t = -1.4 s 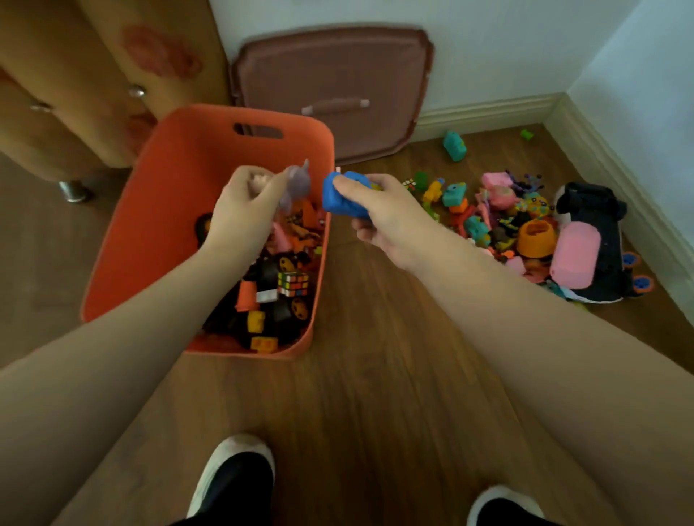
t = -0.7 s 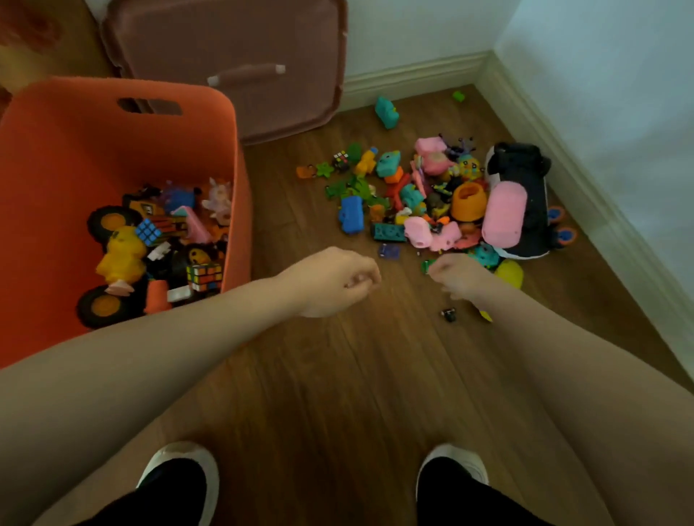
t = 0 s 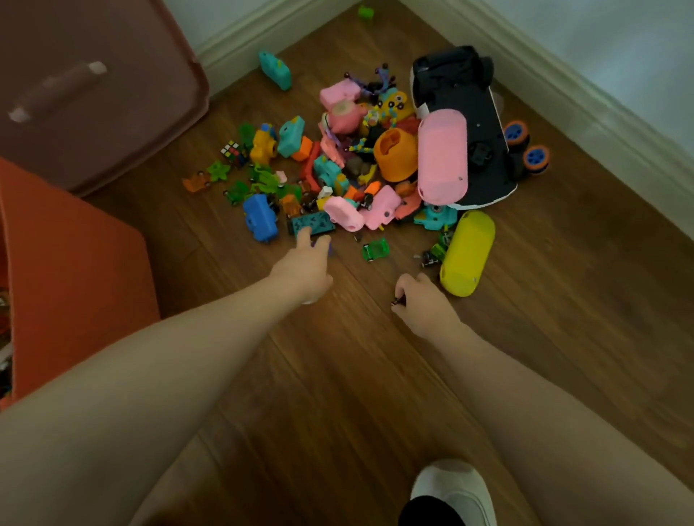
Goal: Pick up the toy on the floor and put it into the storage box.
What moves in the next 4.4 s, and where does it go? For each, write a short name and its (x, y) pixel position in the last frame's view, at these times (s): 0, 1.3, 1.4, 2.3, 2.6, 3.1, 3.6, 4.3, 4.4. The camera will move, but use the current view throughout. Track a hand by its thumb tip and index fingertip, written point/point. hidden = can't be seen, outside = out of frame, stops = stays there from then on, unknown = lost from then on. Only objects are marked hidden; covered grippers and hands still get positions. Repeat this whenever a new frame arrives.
dark teal toy car: (312, 223) (318, 261) (322, 264) outside hidden hidden hidden hidden hidden
tiny black wheeled toy: (399, 300) (378, 278) (380, 278) outside outside hidden hidden hidden hidden
green mini car: (376, 249) (389, 277) (390, 279) (83, 256) (62, 252) (55, 272) (48, 290) hidden hidden
translucent orange mini car: (290, 204) (289, 224) (280, 249) stops
left hand: (327, 274)/(325, 234) (297, 268)/(311, 237) (298, 273)/(314, 242) outside outside/(9, 287) outside (218, 191)/(215, 164) (258, 226)/(281, 163) (262, 225)/(287, 164)
right hand: (394, 303)/(399, 293) (382, 281)/(376, 275) (379, 284)/(376, 281) outside outside (61, 231)/(44, 227) (314, 175)/(313, 188) (306, 196)/(306, 174) (305, 196)/(305, 172)

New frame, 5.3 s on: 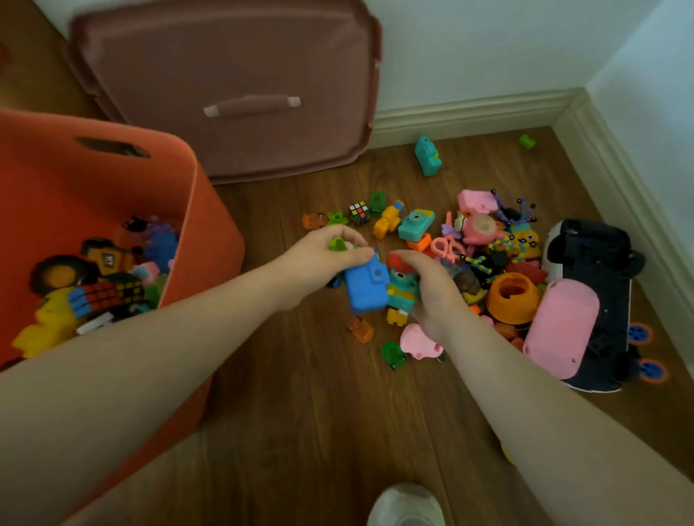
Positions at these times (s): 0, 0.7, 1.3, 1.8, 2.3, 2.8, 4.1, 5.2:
blue toy case: (368, 284) (134, 260) (157, 238) stops
teal and red toy figure: (402, 286) (127, 248) hidden hidden hidden hidden hidden hidden
green plastic leaf piece: (338, 245) (61, 223) hidden hidden hidden hidden hidden hidden
translucent green mini car: (321, 245) (321, 245) (321, 245) (321, 245) (321, 245) (326, 277) (193, 271) hidden
translucent orange mini car: (360, 329) (360, 329) (360, 329) (360, 329) (360, 329) (332, 302) (98, 231) hidden
left hand: (373, 253)/(368, 248) (81, 228)/(81, 208) (280, 273)/(295, 257) (298, 292)/(280, 247) (320, 277)/(316, 227) (302, 285)/(315, 259) (146, 295)/(159, 256) (262, 327)/(283, 292)
right hand: (391, 254)/(385, 255) (95, 205)/(136, 186) (394, 289)/(390, 283) (366, 331)/(361, 278) (354, 309)/(342, 260) (339, 314)/(344, 285) (107, 244)/(119, 218) (408, 325)/(392, 280)

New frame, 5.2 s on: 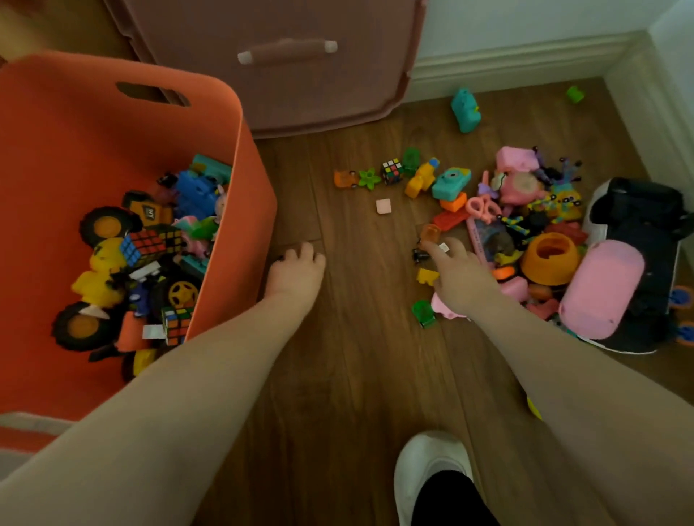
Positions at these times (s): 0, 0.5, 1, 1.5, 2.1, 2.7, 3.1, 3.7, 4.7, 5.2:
small yellow block: (427, 277) (427, 277) (413, 281) (313, 202) (103, 186) hidden hidden hidden hidden hidden
translucent green mini car: (423, 313) (423, 313) (423, 313) (423, 313) (423, 313) (423, 313) (423, 313) hidden (390, 254) hidden
rounded pink toy case: (446, 307) (446, 307) (446, 307) (446, 307) (446, 307) (446, 307) (458, 302) (457, 283) (457, 272) (209, 234)
small white tile: (442, 248) (442, 248) (442, 248) (442, 248) (442, 248) (442, 248) (442, 248) (442, 248) (430, 219) (185, 169)
translucent orange mini car: (429, 234) (429, 234) (429, 234) (429, 234) (429, 234) (429, 234) (429, 234) (429, 234) (415, 258) hidden
left hand: (298, 283)/(317, 249) (295, 263)/(304, 249) (385, 240)/(393, 230) (205, 171)/(224, 167) (172, 218)/(185, 189) (414, 306)/(426, 286) (420, 319)/(436, 304) (407, 302)/(419, 286) (418, 264)/(412, 276) (158, 177)/(168, 211)
right hand: (441, 285)/(425, 240) (422, 281)/(408, 249) (407, 292)/(409, 271) (290, 187)/(294, 186) (309, 194)/(288, 185) (452, 320)/(441, 284) (457, 302)/(464, 285) (445, 238)/(444, 234) (434, 215)/(420, 228) (166, 161)/(170, 182)

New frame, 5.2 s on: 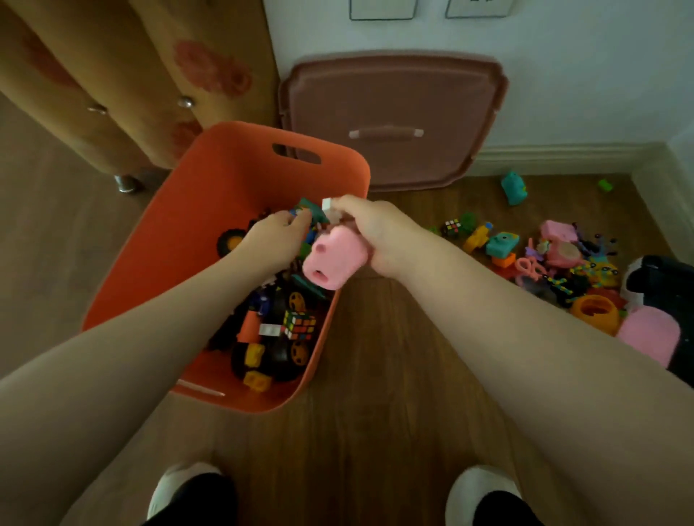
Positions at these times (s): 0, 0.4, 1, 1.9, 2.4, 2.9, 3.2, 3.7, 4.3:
rounded pink toy case: (335, 257) (326, 275) stops
small white tile: (331, 208) (317, 232) (300, 264) (300, 264) (300, 264) (300, 264) (300, 264) hidden hidden
red-orange plastic piece: hidden hidden (522, 330) (522, 331) (482, 336) (478, 305) (483, 266) (304, 229) hidden
pink block with small orange and black pieces: (587, 349) (587, 349) (587, 349) (570, 343) (538, 333) (511, 324) (477, 321) (358, 225) (273, 214)
left hand: (308, 211)/(302, 237) (303, 229)/(308, 217) (489, 323)/(493, 317) (517, 358)/(532, 322) (483, 342)/(483, 319) (497, 309)/(482, 301) (505, 274)/(489, 265) (327, 228)/(308, 229) (327, 229)/(333, 214)
right hand: (328, 202)/(329, 216) (377, 217)/(364, 206) (563, 341)/(559, 339) (545, 363)/(535, 328) (495, 347)/(497, 319) (496, 336)/(485, 319) (466, 305)/(468, 295) (342, 193)/(340, 189) (412, 211)/(419, 191)

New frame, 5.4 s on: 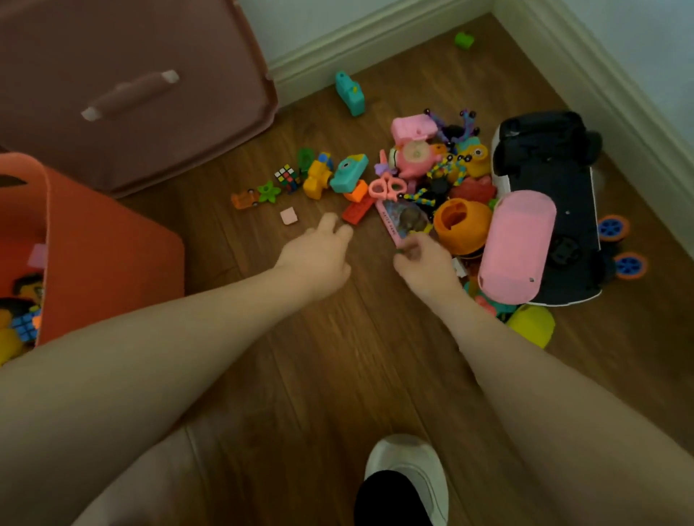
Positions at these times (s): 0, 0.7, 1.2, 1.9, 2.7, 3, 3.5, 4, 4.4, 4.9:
teal toy camera: (349, 172) (335, 177) (326, 234) (89, 210) (67, 262) (61, 274) stops
pink toy scissors: (387, 188) (378, 190) (373, 216) (257, 155) (123, 211) (78, 230) stops
square orange brick: (357, 191) (357, 191) (357, 191) (357, 191) (357, 191) (357, 191) (357, 191) (296, 282) hidden hidden
long red brick: (358, 209) (358, 209) (332, 252) (323, 270) (323, 270) (323, 270) (317, 272) hidden hidden hidden
green plastic flower: (268, 192) (268, 192) (268, 192) (268, 192) (268, 192) (268, 192) (268, 192) (268, 192) (268, 192) (279, 212)
yellow toy with blue tip: (318, 176) (318, 176) (318, 176) (318, 176) (318, 176) (318, 176) (318, 176) (318, 176) (318, 176) (302, 184)
left hand: (344, 260)/(347, 229) (354, 213)/(344, 195) (323, 248)/(318, 214) (88, 220)/(40, 147) outside (154, 290)/(179, 276) (274, 290)/(275, 236) (290, 282)/(293, 256) (251, 199)/(238, 171) (269, 214)/(266, 194)
right hand: (400, 255)/(397, 251) (384, 197)/(376, 174) (386, 219)/(374, 207) (232, 148)/(200, 160) outside/(16, 178) (275, 218)/(271, 227) (322, 270)/(306, 253) (285, 229)/(283, 214) (293, 224)/(284, 216) (300, 174)/(305, 153)

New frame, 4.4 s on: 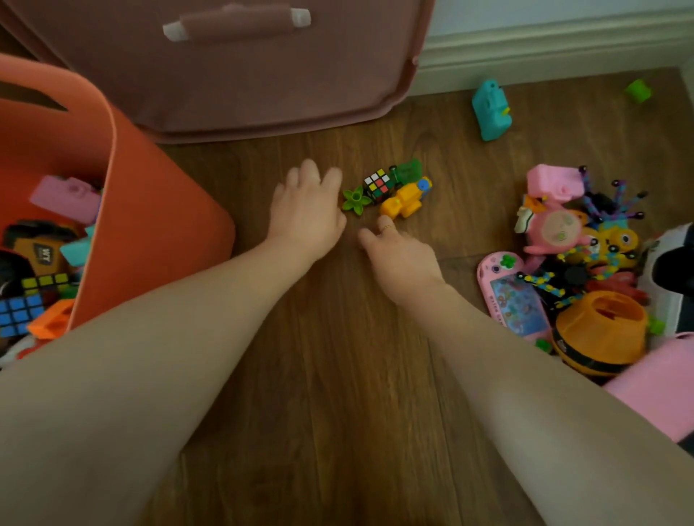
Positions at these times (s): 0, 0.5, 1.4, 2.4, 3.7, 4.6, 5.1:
green plastic flower: (356, 200) (362, 228) (271, 195) hidden hidden hidden hidden
yellow toy with blue tip: (406, 198) (401, 204) (369, 202) outside hidden hidden hidden
pink handheld water game: (515, 303) hidden hidden hidden (520, 315) (428, 326) hidden
small brown animal figure: (493, 373) (493, 373) (493, 373) (493, 373) (493, 373) (485, 382) (441, 367)
left hand: (338, 205)/(332, 165) (350, 227)/(351, 200) (295, 222)/(287, 221) outside (500, 326)/(549, 313) (481, 317)/(432, 300) unknown
right hand: (377, 250)/(365, 234) (408, 195)/(418, 168) (351, 220)/(359, 231) (48, 195)/(83, 167) (527, 377)/(539, 351) (475, 387)/(498, 363) (427, 335)/(416, 356)

